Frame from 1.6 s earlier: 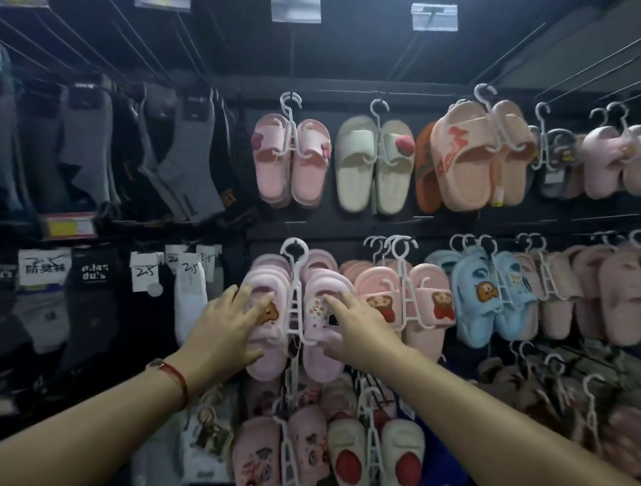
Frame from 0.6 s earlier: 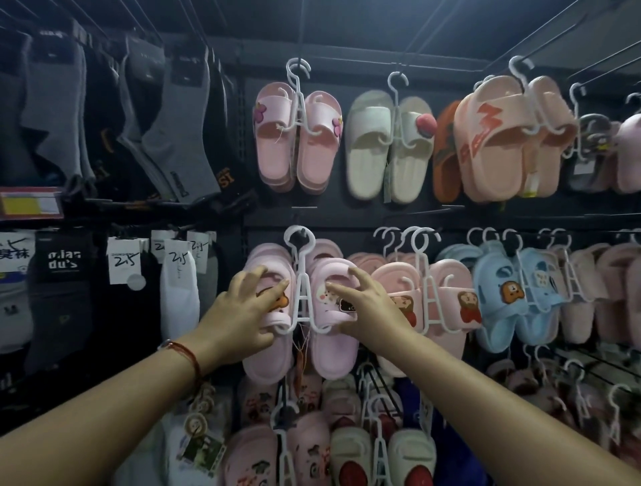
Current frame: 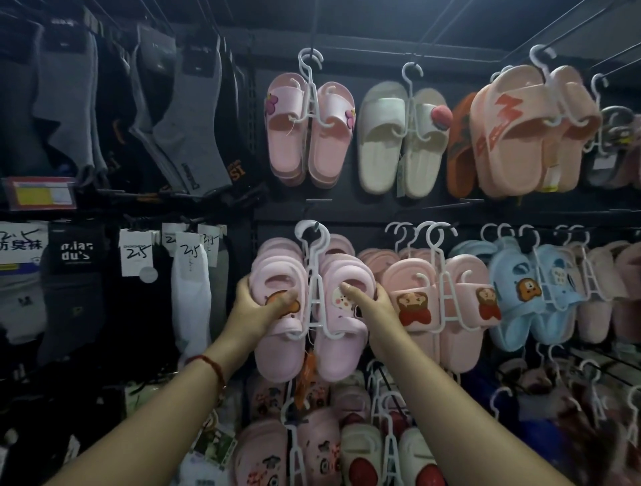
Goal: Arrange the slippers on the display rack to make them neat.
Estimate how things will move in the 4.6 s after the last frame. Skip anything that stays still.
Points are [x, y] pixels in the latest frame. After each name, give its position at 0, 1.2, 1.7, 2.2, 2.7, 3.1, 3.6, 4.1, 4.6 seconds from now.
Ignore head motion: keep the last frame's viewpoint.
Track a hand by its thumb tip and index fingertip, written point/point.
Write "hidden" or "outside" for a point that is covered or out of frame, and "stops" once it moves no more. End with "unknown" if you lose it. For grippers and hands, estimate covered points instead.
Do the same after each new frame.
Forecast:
pink clogs with space charms: [289, 453] [289, 453] [289, 453] [289, 453] [291, 462] [292, 447] [294, 426] [294, 429] [295, 417]
left hand: [299, 295]/[266, 277] [287, 312]/[247, 281] [290, 326]/[266, 298] outside/[281, 440] outside/[286, 475] [254, 485]/[274, 440] [265, 431]/[289, 400] [291, 417]/[275, 384] [298, 404]/[266, 376]
right hand: [338, 286]/[348, 280] [352, 292]/[346, 294] [351, 304]/[339, 307] [332, 414]/[343, 402] outside/[322, 448] [337, 485]/[317, 442] [321, 427]/[312, 408] [308, 426]/[309, 412] [302, 403]/[329, 371]

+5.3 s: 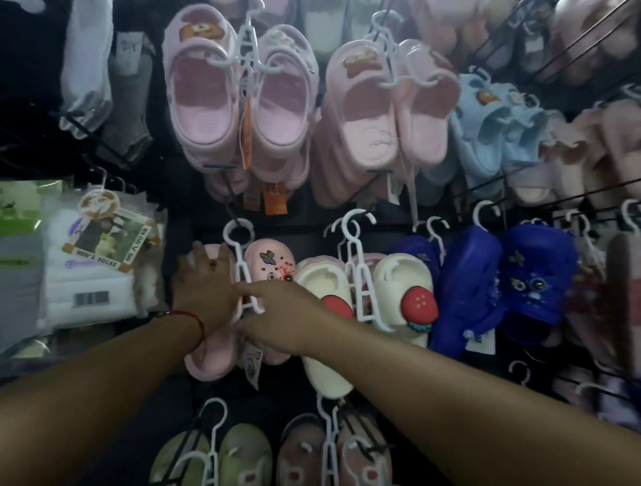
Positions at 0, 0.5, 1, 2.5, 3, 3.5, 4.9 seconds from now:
cream strawberry slippers: [363, 316] [358, 319] [367, 324] [356, 324] [355, 322] [355, 321] [374, 321]
royal blue clogs with charms: [501, 286] [501, 286] [501, 286] [501, 286] [501, 286] [501, 286] [482, 278]
left hand: [244, 284]/[221, 243] [294, 357]/[296, 292] [314, 353]/[339, 291] [329, 336]/[345, 285] [352, 296]/[290, 265] [347, 304]/[291, 267] [504, 361]/[514, 291]
right hand: [245, 316]/[234, 306] [393, 325]/[386, 263] [439, 322]/[404, 277] [394, 318]/[377, 268] [385, 283]/[413, 267] [386, 287]/[425, 271] [545, 346]/[576, 280]

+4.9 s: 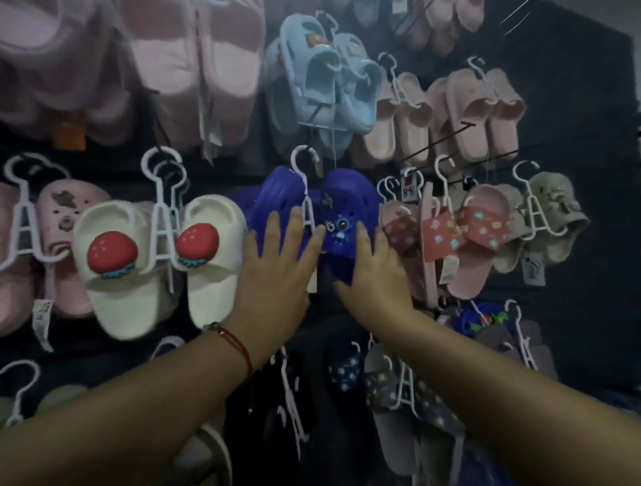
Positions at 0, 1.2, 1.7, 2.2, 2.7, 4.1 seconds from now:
royal blue clogs with charms: [312, 225] [298, 240] [301, 238] [298, 242] [300, 242] [294, 232]
left hand: [297, 296]/[306, 229] [275, 249]/[279, 200] [303, 247]/[277, 196] [294, 222]/[239, 185] [292, 224]/[239, 188] [489, 165]/[445, 151]
right hand: [333, 280]/[363, 220] [346, 246]/[342, 198] [330, 241]/[345, 192] [323, 203]/[320, 213] [325, 205]/[320, 218] [559, 176]/[552, 171]

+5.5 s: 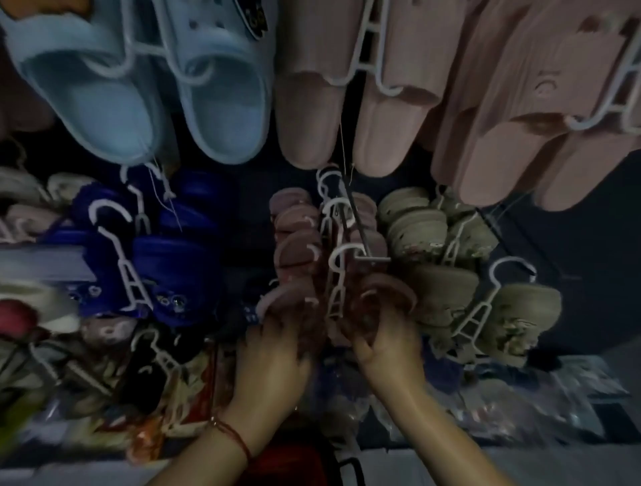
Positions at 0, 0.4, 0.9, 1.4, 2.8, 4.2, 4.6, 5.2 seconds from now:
pink slides with red patterned straps: [337, 311] [337, 314] [333, 292] [334, 298] [314, 307] stops
olive clogs with charms: [483, 311] [483, 311] [483, 311] [483, 311] [483, 311] [457, 280] [459, 284] [445, 277]
left hand: [303, 360]/[297, 330] [320, 329]/[304, 319] [319, 297]/[297, 274] [325, 303]/[263, 258] [442, 441]/[461, 373] [455, 318]/[461, 263] [470, 302]/[463, 252] [477, 269]/[406, 244]
right hand: [353, 323]/[365, 302] [360, 320]/[365, 293] [353, 287]/[364, 265] [352, 295]/[388, 273] [514, 412]/[507, 367] [494, 294]/[523, 246] [497, 290]/[529, 243] [517, 251]/[480, 260]

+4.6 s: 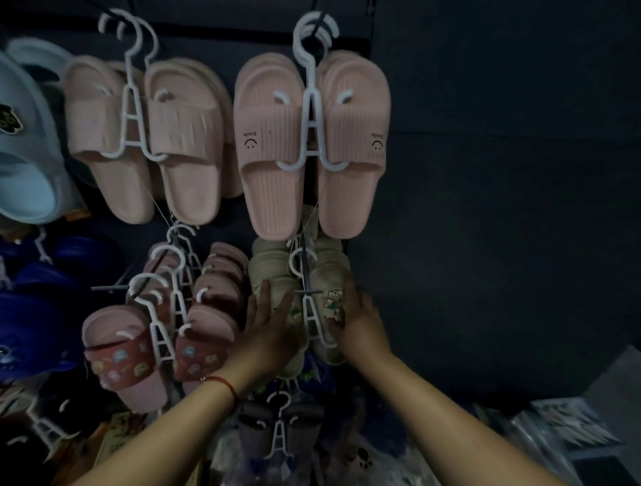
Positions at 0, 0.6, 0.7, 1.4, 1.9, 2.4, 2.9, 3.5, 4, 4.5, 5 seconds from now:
plain taupe slides: [280, 426] [280, 426] [280, 426] [280, 426] [280, 426] [280, 426] [280, 426] [280, 426] [280, 424] [285, 401] [285, 410]
left hand: [300, 333]/[289, 286] [298, 300]/[256, 285] [299, 301]/[261, 285] [293, 313]/[248, 294] [294, 319]/[268, 294] [285, 321]/[252, 287] [295, 426]/[291, 375] outside/[252, 448] [256, 445]/[268, 416] [269, 428]/[278, 395] [279, 440]/[280, 402]
right hand: [328, 319]/[349, 272] [348, 281]/[336, 294] [346, 280]/[334, 295] [352, 299]/[342, 315] [345, 343]/[337, 338] [346, 342]/[339, 341] [339, 409]/[351, 378] [299, 458]/[294, 442] [293, 459]/[295, 417] [305, 417]/[297, 385] [303, 414]/[297, 384]

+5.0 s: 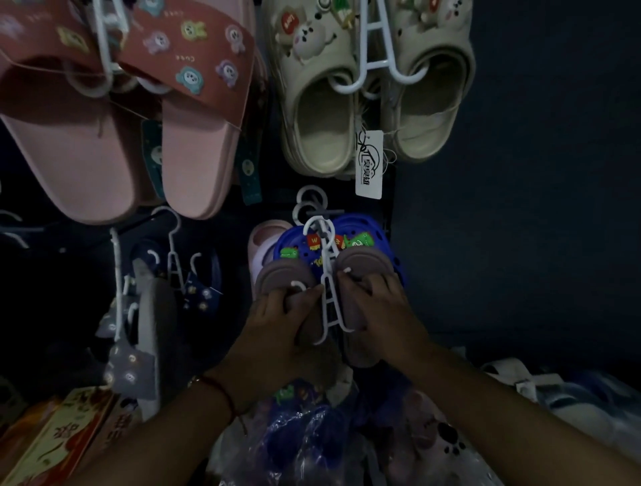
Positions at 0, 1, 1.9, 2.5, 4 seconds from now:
grey slides with patterned straps: [135, 346] [135, 346] [141, 356] [163, 345] [175, 310]
left hand: [320, 346]/[318, 285] [314, 303]/[248, 271] [105, 354]/[116, 324] [107, 346]/[125, 302] [139, 301]/[127, 284]
right hand: [355, 322]/[343, 270] [348, 273]/[386, 254] [75, 400]/[89, 360] [151, 339]/[164, 330] [167, 298]/[200, 287]

